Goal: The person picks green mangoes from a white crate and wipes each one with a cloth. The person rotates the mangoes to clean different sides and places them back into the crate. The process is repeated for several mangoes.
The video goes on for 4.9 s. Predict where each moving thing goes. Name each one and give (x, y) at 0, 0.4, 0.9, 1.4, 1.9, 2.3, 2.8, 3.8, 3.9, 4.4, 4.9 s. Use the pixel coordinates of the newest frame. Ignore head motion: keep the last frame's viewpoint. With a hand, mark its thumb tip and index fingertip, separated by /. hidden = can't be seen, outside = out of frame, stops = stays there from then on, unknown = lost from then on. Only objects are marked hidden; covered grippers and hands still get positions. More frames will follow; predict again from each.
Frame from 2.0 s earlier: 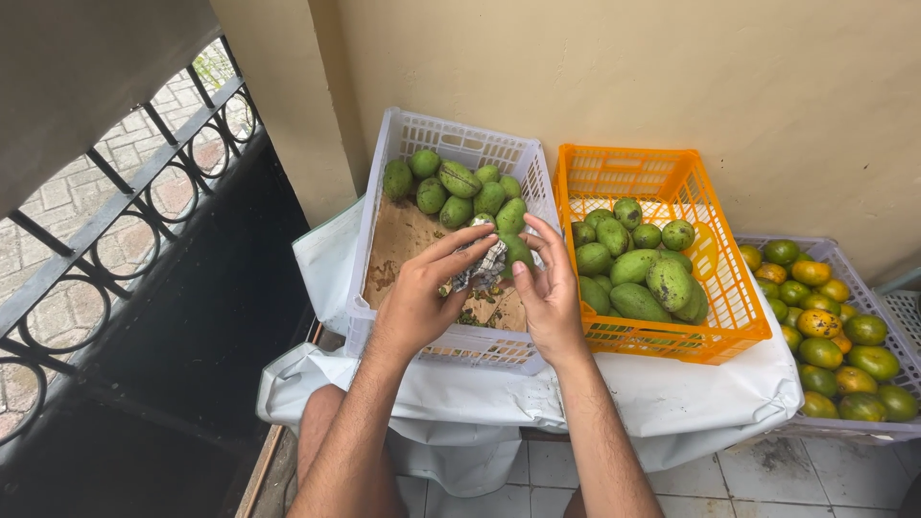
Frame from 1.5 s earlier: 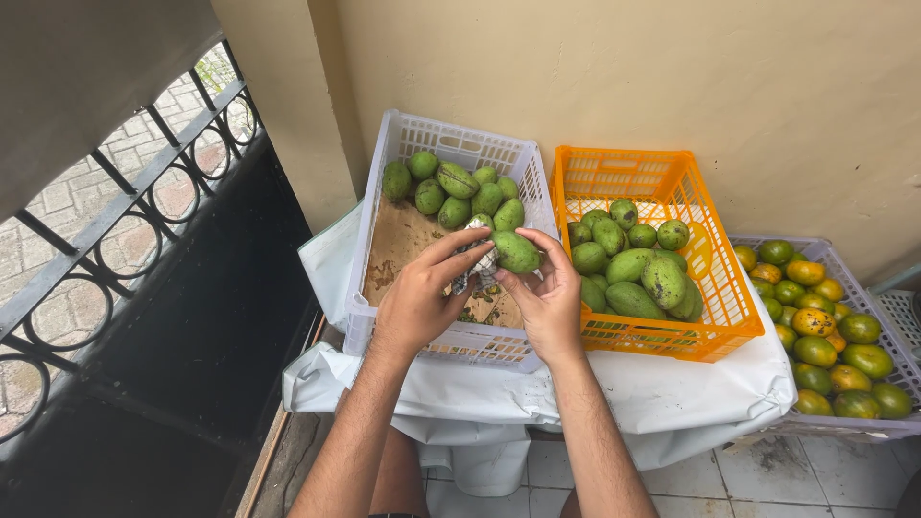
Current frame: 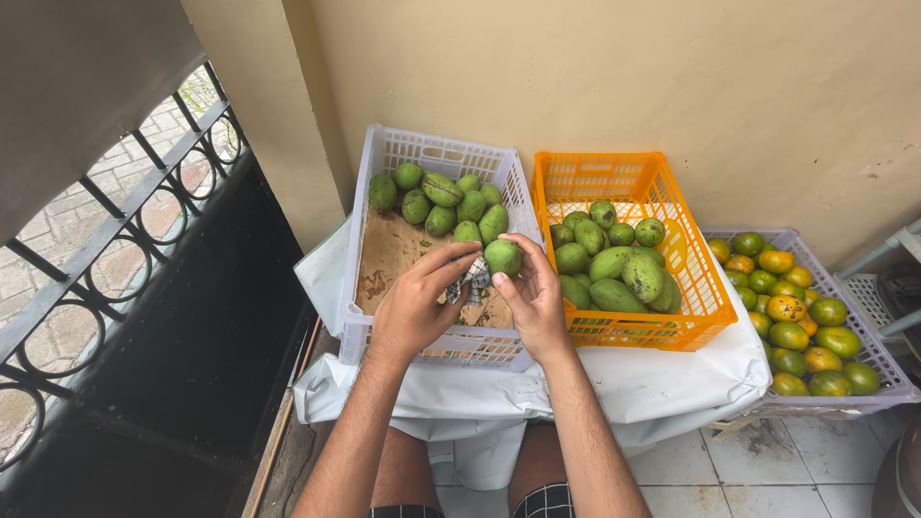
checkered cloth: (472, 279) (475, 279) (464, 265) (453, 259) (458, 285) (463, 286) (465, 287) (453, 252) (455, 254) stops
green mango: (502, 258) (510, 256) (493, 263) (479, 277) (592, 246) (568, 250) (594, 275) stops
left hand: (464, 286)/(483, 259) (469, 282)/(473, 266) (453, 268)/(458, 245) (453, 269)/(459, 245) (485, 288)/(461, 289) (470, 293)/(457, 284) (475, 291)/(459, 284) (448, 277)/(446, 245) (456, 277)/(449, 244) (462, 275)/(455, 245) (450, 274)/(452, 240)
right hand: (495, 273)/(504, 237) (514, 257)/(514, 225) (480, 280)/(512, 237) (470, 302)/(494, 245) (584, 258)/(589, 219) (553, 249)/(556, 226) (487, 281)/(486, 235) (463, 275)/(473, 234) (466, 270)/(469, 234) (470, 269)/(474, 231) (494, 266)/(500, 207)

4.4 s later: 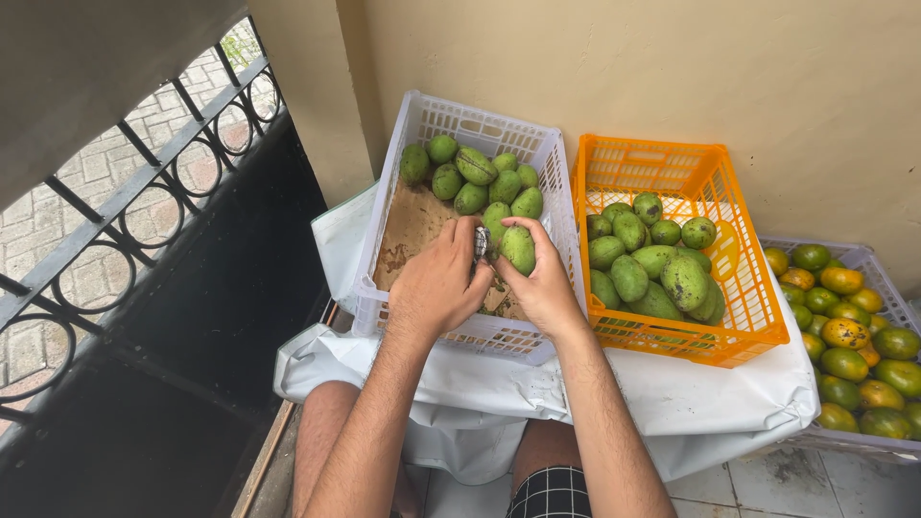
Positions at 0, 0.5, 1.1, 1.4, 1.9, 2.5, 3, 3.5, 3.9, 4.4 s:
left hand: (483, 264)/(480, 230) (470, 262)/(477, 225) (458, 248)/(462, 217) (471, 249)/(477, 220) (478, 262)/(495, 239) (483, 264)/(495, 225) (479, 270)/(503, 236) (475, 271)/(483, 224) (478, 269)/(486, 227) (467, 280)/(480, 232)
right hand: (493, 258)/(501, 217) (518, 257)/(532, 195) (512, 253)/(539, 222) (498, 250)/(521, 208) (498, 265)/(515, 214) (491, 269)/(527, 215) (502, 267)/(524, 215) (499, 271)/(535, 226) (496, 261)/(520, 214) (504, 270)/(531, 222)

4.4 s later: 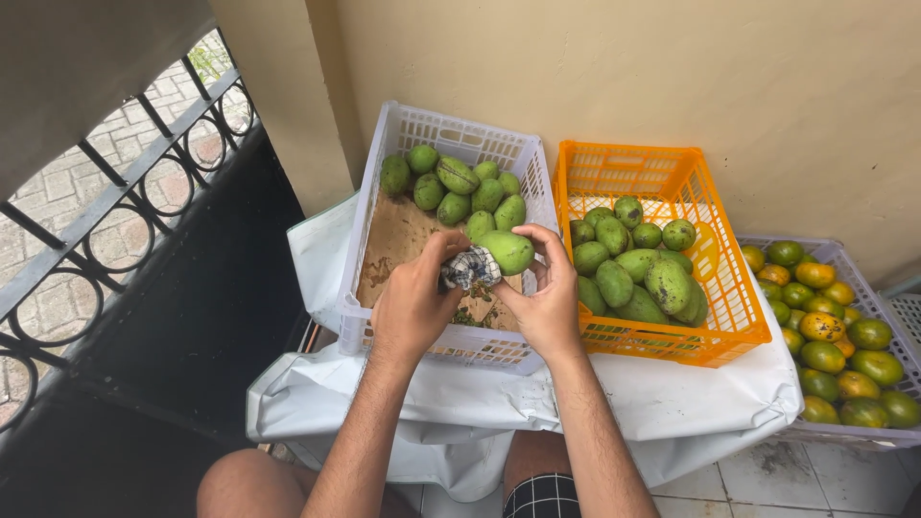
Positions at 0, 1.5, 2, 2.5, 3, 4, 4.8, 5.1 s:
checkered cloth: (471, 269) (470, 267) (464, 261) (462, 251) (447, 253) (430, 238) (428, 224) (425, 225)
green mango: (505, 252) (505, 258) (512, 259) (527, 246) (521, 243) (472, 239) stops
left hand: (453, 291)/(463, 243) (458, 278)/(476, 252) (462, 268)/(471, 243) (454, 246)/(458, 231) (444, 238)/(444, 226) (446, 256)/(451, 225) (445, 252)/(451, 207) (441, 247)/(450, 206)
right hand: (489, 280)/(514, 230) (489, 273)/(500, 227) (485, 277)/(514, 233) (495, 265)/(552, 228) (493, 263)/(536, 212) (448, 265)/(475, 216) (453, 259)/(491, 212) (448, 260)/(481, 215)

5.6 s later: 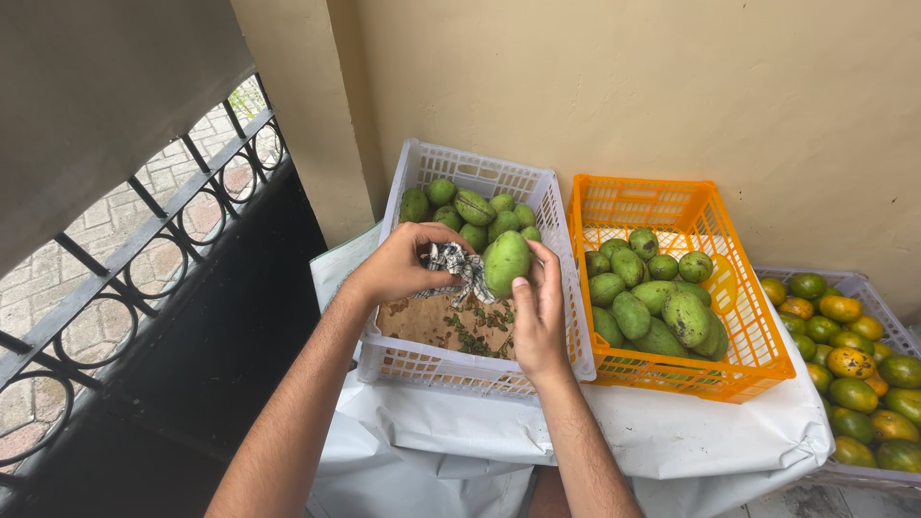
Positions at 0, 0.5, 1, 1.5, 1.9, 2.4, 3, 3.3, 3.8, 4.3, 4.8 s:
checkered cloth: (453, 269) (461, 269) (457, 270) (459, 268) (468, 256) (463, 271) (463, 260) (463, 262) (461, 270) (454, 274) (453, 282)
green mango: (505, 265) (564, 270) (509, 266) (501, 284) (498, 275) (502, 278) (505, 276) (497, 279) (504, 282) (500, 290) (493, 295)
left hand: (466, 283)/(476, 250) (464, 282)/(474, 252) (467, 288)/(477, 255) (465, 281)/(458, 256) (471, 272)/(482, 244) (465, 277)/(484, 246) (457, 261)/(480, 243) (459, 265)/(478, 244) (471, 281)/(474, 248) (475, 287)/(478, 257) (474, 294)/(487, 268)
right hand: (517, 277)/(526, 240) (549, 269)/(581, 244) (492, 281)/(533, 238) (479, 293)/(498, 255) (479, 293)/(507, 253) (489, 291)/(511, 254) (502, 285)/(526, 251) (485, 293)/(509, 256) (479, 296)/(509, 255) (473, 303)/(500, 259) (493, 277)/(500, 272)

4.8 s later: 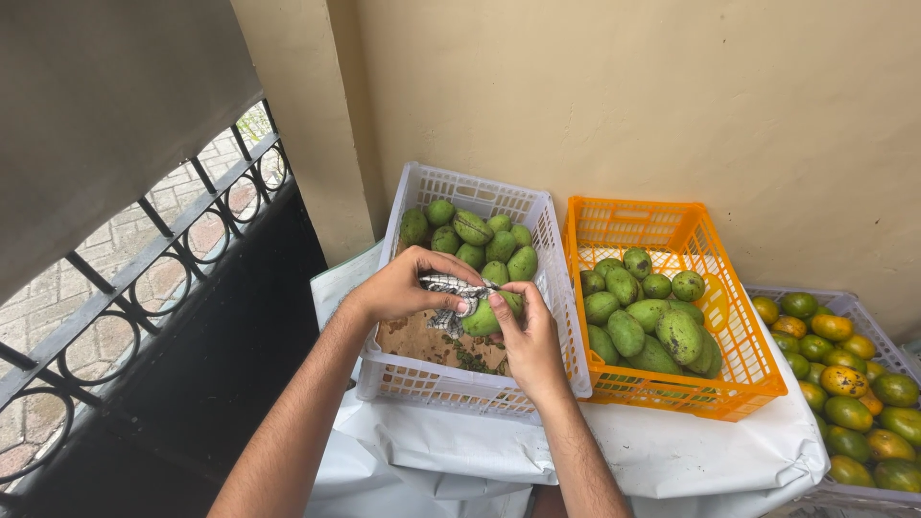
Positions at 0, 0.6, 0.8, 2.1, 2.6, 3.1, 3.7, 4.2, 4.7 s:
left hand: (472, 311)/(485, 286) (472, 327)/(482, 297) (472, 323)/(481, 296) (467, 314)/(469, 287) (467, 311)/(467, 291) (467, 307)/(471, 273) (472, 321)/(480, 293) stops
right hand: (491, 295)/(497, 290) (503, 286)/(494, 287) (503, 287)/(485, 276) (480, 328)/(490, 283) (483, 318)/(509, 272) (474, 325)/(492, 283) (467, 331)/(488, 288) (461, 332)/(478, 289) (479, 324)/(512, 290)

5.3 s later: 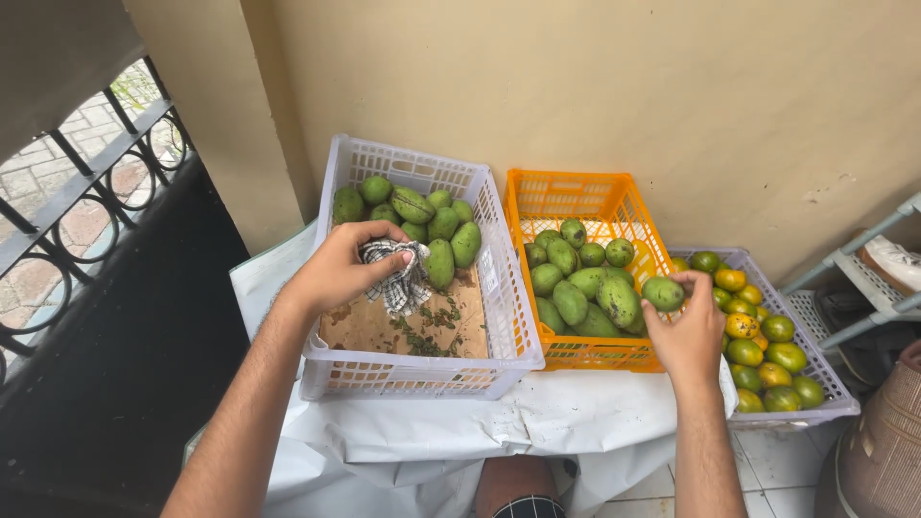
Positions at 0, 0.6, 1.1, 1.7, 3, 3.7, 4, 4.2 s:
checkered cloth: (397, 273) (392, 267) (392, 260) (387, 247) (426, 255) (498, 288) (446, 266) (449, 245)
green mango: (662, 294) (661, 324) stops
green mango with dark patch: (439, 263) (439, 263) (432, 266) (461, 232) (496, 299) (490, 312) (499, 291) (496, 291)
left hand: (405, 260)/(409, 249) (401, 248)/(405, 235) (399, 243)/(402, 233) (386, 225)/(382, 209) (414, 285)/(421, 233) (467, 301)/(490, 256) (422, 284)/(441, 257) (435, 281)/(449, 240)
right hand: (645, 306)/(677, 280) (455, 246)/(449, 219) (449, 287)/(419, 259) (463, 244)/(463, 210) (510, 282)/(474, 266) (516, 271)/(492, 246) (515, 278)/(484, 262) (511, 281)/(485, 263)

